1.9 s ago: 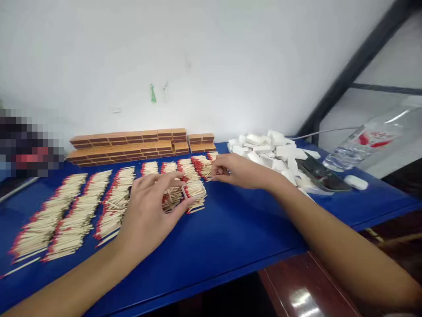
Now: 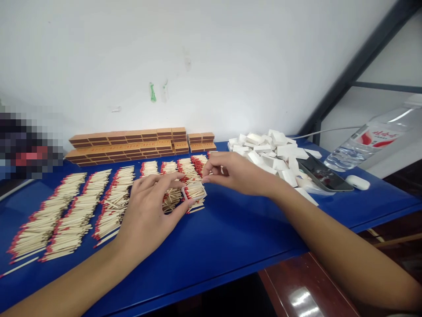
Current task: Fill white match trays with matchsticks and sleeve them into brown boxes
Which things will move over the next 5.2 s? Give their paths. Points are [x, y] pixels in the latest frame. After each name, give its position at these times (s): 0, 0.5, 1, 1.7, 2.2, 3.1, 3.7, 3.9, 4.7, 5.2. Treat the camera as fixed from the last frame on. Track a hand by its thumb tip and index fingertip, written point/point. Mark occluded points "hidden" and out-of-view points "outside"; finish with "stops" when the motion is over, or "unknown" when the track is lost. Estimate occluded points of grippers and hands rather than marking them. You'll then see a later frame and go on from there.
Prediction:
red-tipped matchstick: [199, 180] [195, 193] hidden hidden hidden hidden hidden hidden hidden hidden
red-tipped matchstick: hidden hidden [209, 180] [196, 186] [194, 185] hidden hidden hidden hidden hidden
red-tipped matchstick: hidden hidden hidden hidden hidden hidden hidden hidden [207, 179] [195, 190]
right hand: [204, 179]/[210, 181] [202, 191]/[205, 194] [218, 180]/[219, 182] [202, 184]/[206, 188] [201, 183]/[204, 186] [214, 173]/[214, 176] [210, 177]/[211, 178] [213, 173]/[214, 177] [215, 178]/[218, 181] [204, 187]/[208, 191]

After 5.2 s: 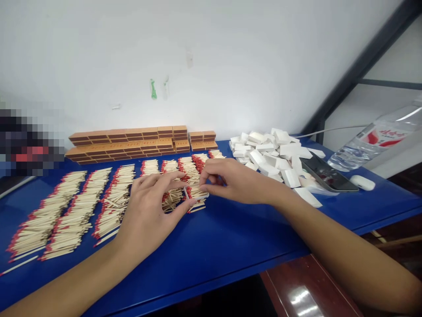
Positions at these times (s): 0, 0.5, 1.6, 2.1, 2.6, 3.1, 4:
left hand: [193, 197]/[187, 176] [195, 197]/[186, 175] [195, 199]/[188, 176] [195, 198]/[188, 176] [193, 198]/[194, 190] [191, 197]/[193, 191] [190, 196]/[192, 184]
right hand: [205, 187]/[209, 190] [205, 189]/[207, 192] [206, 183]/[211, 185] [203, 183]/[210, 185] [203, 177]/[208, 180] [201, 182]/[204, 185] [200, 189]/[200, 184]

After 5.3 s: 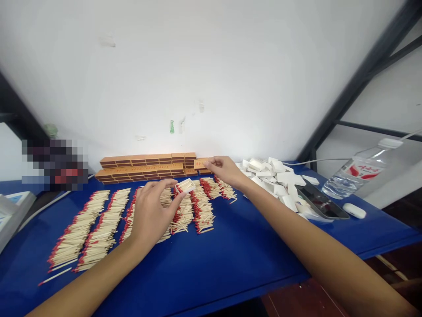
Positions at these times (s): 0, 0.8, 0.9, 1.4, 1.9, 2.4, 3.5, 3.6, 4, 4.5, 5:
brown matchbox sleeve: [202, 164] [201, 182] [200, 183] [193, 197] [217, 163] [217, 166] hidden hidden hidden [217, 166] [217, 166]
small stack of brown matchboxes: [189, 157] [189, 157] [189, 157] [189, 157] [189, 157] [189, 157] [190, 157] [190, 157] [190, 156] [172, 157] [164, 162]
left hand: [182, 193]/[178, 184] [186, 193]/[181, 186] [187, 194]/[181, 186] [198, 207]/[187, 191] [187, 199]/[187, 194] [186, 200]/[187, 195] [186, 201]/[190, 194] [186, 201]/[189, 195] [186, 201]/[190, 195] [187, 203]/[190, 197] [189, 206]/[194, 202]
right hand: [204, 163]/[209, 171] [207, 176]/[212, 186] [206, 177]/[209, 184] [200, 190]/[190, 189] [218, 164]/[220, 161] [219, 169]/[222, 166] [190, 165]/[188, 153] [189, 165]/[188, 154] [193, 160]/[190, 154] [174, 161]/[172, 154] [164, 170]/[166, 157]

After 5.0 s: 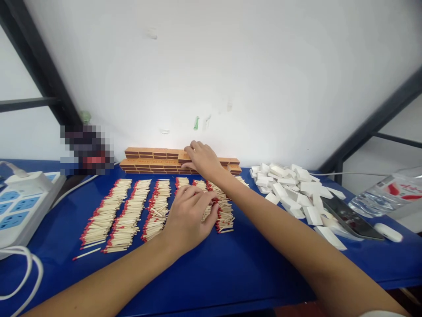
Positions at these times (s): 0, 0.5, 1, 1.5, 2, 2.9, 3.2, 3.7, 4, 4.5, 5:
white match tray: hidden hidden hidden [281, 182] [220, 209] [231, 201] [230, 195] [235, 200] [237, 220] [236, 212] [224, 195]
left hand: [214, 203]/[219, 199] [213, 202]/[218, 198] [213, 198]/[214, 198] [214, 198]/[217, 200] [221, 214]/[223, 205] [227, 209]/[227, 194] [223, 206]/[219, 196] [231, 216]/[225, 197] [232, 226]/[240, 205] [230, 217]/[235, 205] [219, 203]/[217, 192]
right hand: [184, 165]/[187, 152] [194, 159]/[198, 149] [271, 170]/[278, 177] [276, 189]/[283, 189] [236, 218]/[237, 222] [240, 215]/[233, 199] [238, 200]/[226, 184] [232, 199]/[220, 187] [238, 225]/[224, 210] [238, 210]/[226, 199] [247, 199]/[244, 201]

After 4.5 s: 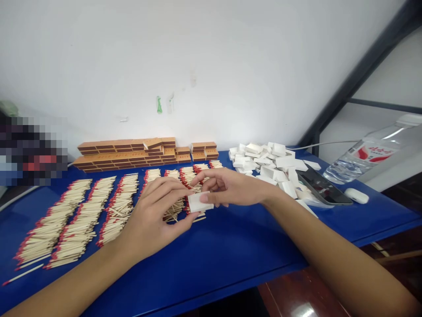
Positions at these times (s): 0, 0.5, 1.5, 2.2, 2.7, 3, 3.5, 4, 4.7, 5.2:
white match tray: [200, 202] [189, 185] [189, 187] [189, 188] [189, 190] stops
red-tipped matchstick: hidden hidden [214, 189] [213, 190] [206, 186] [195, 187] hidden hidden hidden hidden
red-tipped matchstick: hidden hidden hidden hidden hidden hidden [217, 193] [213, 190] [200, 184] hidden
left hand: [194, 208]/[198, 194] [184, 194]/[180, 182] [184, 196]/[182, 183] [184, 196]/[182, 183] [185, 197]/[183, 185] stops
right hand: [200, 199]/[192, 189] [221, 185]/[218, 187] [221, 189]/[220, 191] [219, 192]/[218, 194] [212, 183]/[216, 185] [202, 187]/[204, 189] [211, 181]/[216, 185] [218, 191]/[220, 193] [205, 181]/[210, 185] [216, 179]/[218, 182]

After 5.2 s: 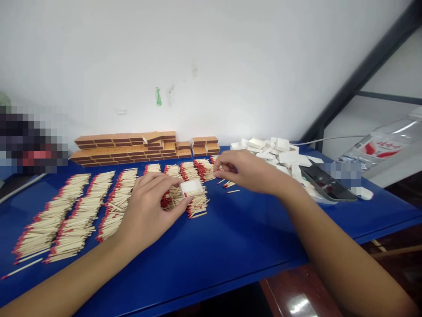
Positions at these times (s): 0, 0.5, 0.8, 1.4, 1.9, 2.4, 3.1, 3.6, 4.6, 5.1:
red-tipped matchstick: hidden hidden hidden [230, 186] [223, 188] [221, 187] [194, 191] hidden hidden hidden
right hand: [217, 174]/[219, 177] [235, 186]/[237, 186] [235, 187]/[238, 186] [236, 187]/[236, 187] [223, 188]/[229, 189] [222, 187]/[222, 186] [197, 190]/[202, 191] [238, 194]/[239, 191] [235, 186]/[236, 184] [234, 187]/[235, 187]

